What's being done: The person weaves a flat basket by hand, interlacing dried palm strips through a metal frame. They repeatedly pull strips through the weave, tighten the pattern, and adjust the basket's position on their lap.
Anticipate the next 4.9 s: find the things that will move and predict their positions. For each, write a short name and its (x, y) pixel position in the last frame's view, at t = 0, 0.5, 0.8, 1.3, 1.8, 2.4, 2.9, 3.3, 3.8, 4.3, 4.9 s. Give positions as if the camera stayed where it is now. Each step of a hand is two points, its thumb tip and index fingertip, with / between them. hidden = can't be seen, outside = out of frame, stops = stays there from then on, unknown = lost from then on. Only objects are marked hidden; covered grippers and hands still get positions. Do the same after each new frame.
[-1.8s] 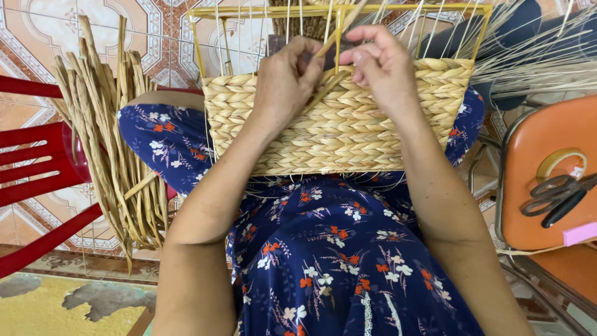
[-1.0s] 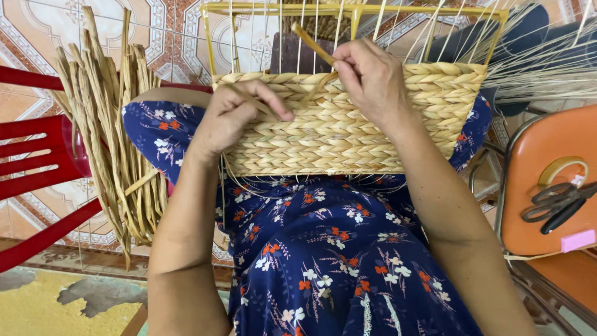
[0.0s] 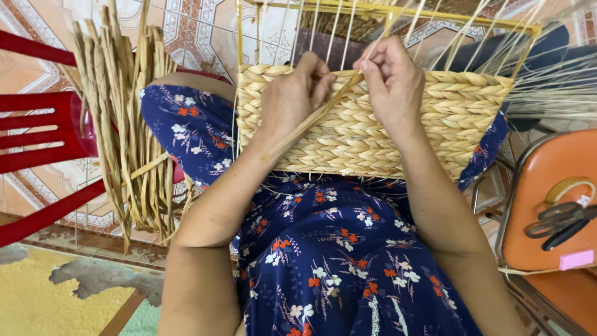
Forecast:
woven basket on metal frame: (368, 117) (366, 113) (372, 112) (379, 117) stops
short dried palm strip: (340, 74) (343, 61) (343, 61) (343, 61) (343, 61) hidden hidden hidden hidden hidden hidden
dried palm strip: (312, 117) (322, 115) (322, 115) (322, 115) (322, 115) (322, 115) (324, 126) (355, 73) (359, 23) (332, 59) hidden
long dried palm strip: hidden hidden (109, 138) (102, 114) (80, 43) (208, 84) (202, 88) (199, 99) (189, 96) (194, 135) (187, 67)
left hand: (328, 72)/(321, 74) (106, 46)/(112, 44) (111, 53)/(101, 48) unknown
right hand: (368, 57)/(370, 55) (405, 89)/(405, 81) (406, 98)/(406, 91) (407, 99)/(405, 92) (398, 60)/(400, 40) (389, 84)/(393, 82) (379, 48)/(383, 51) (394, 43)/(388, 41) (372, 57)/(372, 52) (362, 65)/(353, 57) (349, 64)/(346, 54)

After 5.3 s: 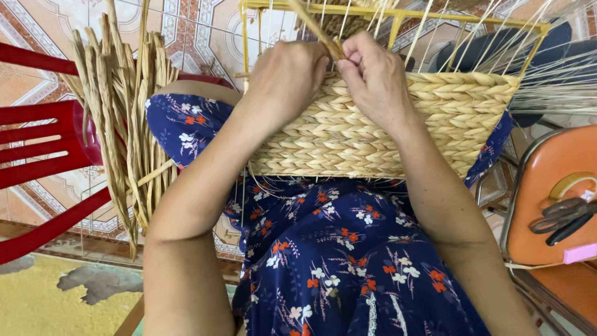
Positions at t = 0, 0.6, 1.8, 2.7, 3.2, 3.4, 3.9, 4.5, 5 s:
woven basket on metal frame: (377, 118) (376, 119) (374, 121) (367, 118) (365, 111) (363, 109) (363, 109) (368, 118) (370, 121)
dried palm strip: hidden hidden (318, 30) (285, 72) (283, 66) (283, 66) (283, 66) hidden hidden
long dried palm strip: (312, 25) hidden (132, 81) (136, 129) (118, 130) stops
long dried palm strip: hidden hidden hidden hidden hidden hidden hidden (124, 80) (165, 74)
left hand: (330, 52)/(327, 56) (334, 79)/(336, 59) (315, 49)/(312, 51) (262, 76)/(256, 88) (85, 67)/(82, 59) (113, 73)/(112, 71) (104, 60)/(112, 68) (271, 69)/(269, 56) (305, 68)/(301, 65)
right hand: (344, 61)/(347, 60) (336, 67)/(331, 63) (326, 61)/(327, 57) (313, 53)/(313, 48) (373, 64)/(369, 53) (378, 77)/(374, 68) (375, 83)/(371, 74) (327, 52)/(327, 39) (335, 82)/(338, 80)

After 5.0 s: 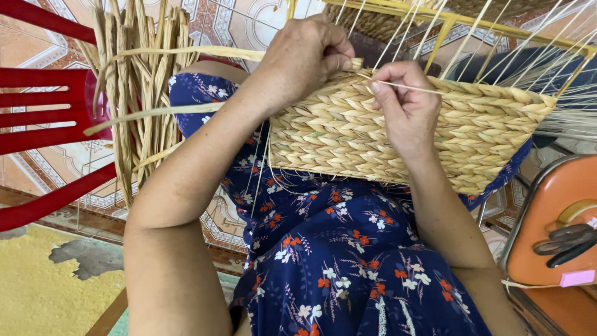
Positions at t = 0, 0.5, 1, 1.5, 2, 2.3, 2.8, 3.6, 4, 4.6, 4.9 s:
long dried palm strip: (201, 108) (201, 108) (199, 118) (178, 14) (367, 28) (265, 7) (181, 62) (165, 55) (159, 75) (189, 128) (181, 145)
long dried palm strip: (210, 50) (205, 41) (204, 65) (195, 64) (195, 64) (195, 64) (223, 71) (317, 15) (337, 1) outside outside
left hand: (346, 62)/(343, 58) (346, 65)/(343, 59) (338, 97)/(348, 61) (324, 62)/(317, 46) (347, 37)/(343, 36) (329, 55)/(318, 31) (312, 73)/(315, 49) (321, 45)/(304, 44) outside/(329, 22) (254, 13)/(278, 1) (237, 15)/(240, 4)
right hand: (375, 80)/(378, 78) (370, 90)/(374, 91) (369, 38)/(371, 39) (340, 63)/(340, 50) (366, 45)/(362, 38) (351, 50)/(340, 48) (352, 42)/(354, 36) (336, 43)/(338, 38) (342, 41)/(343, 29) (322, 41)/(324, 34) (325, 40)/(325, 36)

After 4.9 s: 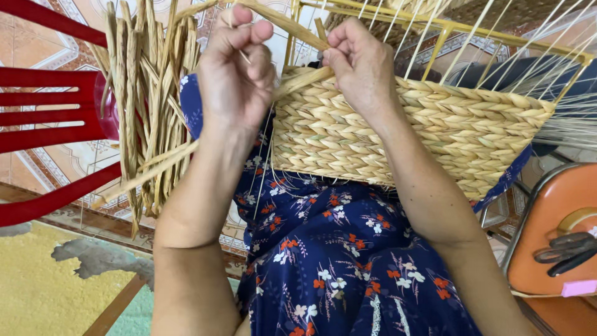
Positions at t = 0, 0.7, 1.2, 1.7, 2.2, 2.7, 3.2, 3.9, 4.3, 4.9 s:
long dried palm strip: (191, 149) (182, 158) (159, 167) (124, 84) (195, 109) (300, 33) (337, 18) (190, 47) (170, 63) (200, 55)
long dried palm strip: (257, 9) (194, 108) (187, 106) (193, 115) (198, 123) (247, 91) (247, 91) (305, 77) (285, 53) (303, 23)
left hand: (249, 29)/(252, 19) (296, 51)/(288, 19) (291, 70)/(283, 49) (291, 75)/(278, 63) (300, 69)/(297, 62) unknown
right hand: (331, 52)/(332, 49) (331, 57)/(325, 57) (330, 47)/(331, 42) (311, 76)/(312, 59) (320, 58)/(325, 62) (321, 55)/(323, 56) (332, 48)/(330, 45) (325, 46)/(324, 38) (297, 59)/(300, 59) (312, 46)/(312, 41)

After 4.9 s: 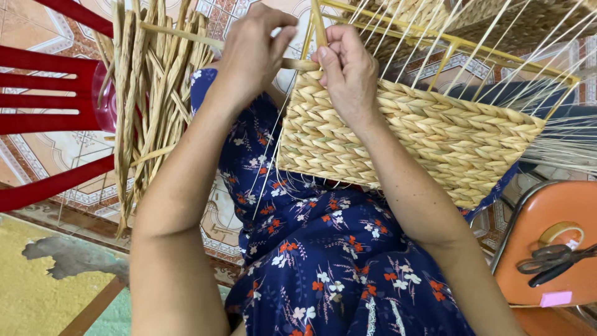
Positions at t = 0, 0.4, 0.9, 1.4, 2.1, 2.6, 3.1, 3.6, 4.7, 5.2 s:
long dried palm strip: (213, 42) (295, 65) (308, 65) (290, 67) (266, 69) (264, 66) (207, 29) (217, 19) (313, 60) (310, 54)
long dried palm strip: (318, 21) (324, 20) (319, 17) (315, 22) (259, 30) (239, 14) (235, 7) (245, 4) (273, 20) (265, 23)
left hand: (296, 31)/(295, 31) (293, 38)/(295, 44) (303, 51)/(296, 44) (306, 31)/(319, 35) outside/(222, 7) (215, 49)/(228, 65) (284, 56)/(286, 54) (284, 47)/(289, 50) (299, 62)/(314, 45) (303, 61)/(300, 41)
right hand: (325, 44)/(326, 39) (329, 42)/(333, 30) (324, 47)/(327, 34) (289, 64)/(313, 66) (363, 54)/(353, 49) (302, 39)/(300, 24) (288, 38)/(293, 30) (291, 33)/(293, 25) (336, 35)/(321, 29) (319, 51)/(325, 40)

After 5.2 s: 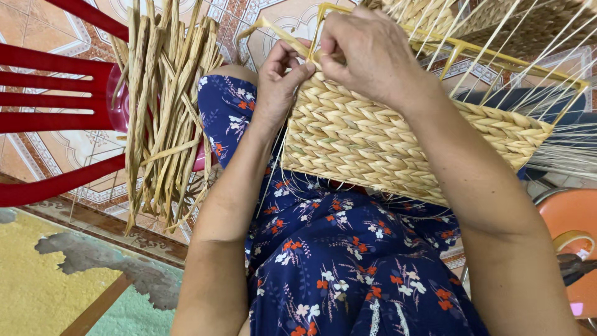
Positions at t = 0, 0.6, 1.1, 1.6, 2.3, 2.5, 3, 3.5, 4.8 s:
long dried palm strip: (319, 60) (330, 90) (372, 131) (383, 119) (382, 117) (365, 134) (386, 120) (413, 55) (376, 75)
long dried palm strip: (275, 30) (275, 31) (305, 25) (429, 62) (421, 47) (437, 44) (366, 76) (379, 85) (379, 85)
left hand: (312, 67)/(308, 47) (309, 67)/(304, 37) (311, 68)/(319, 45) (319, 60)/(319, 47) (321, 43)/(318, 42) (326, 41)/(320, 40) (336, 41)/(333, 46) (343, 60)/(341, 58) (340, 29)/(338, 20)
right hand: (328, 58)/(334, 47) (350, 133)/(362, 116) (343, 77)/(348, 45) (458, 71)/(469, 74) (380, 27)/(372, 26) (393, 60)/(372, 56) (388, 87)/(399, 83) (386, 63)/(381, 41) (403, 94)/(416, 93)

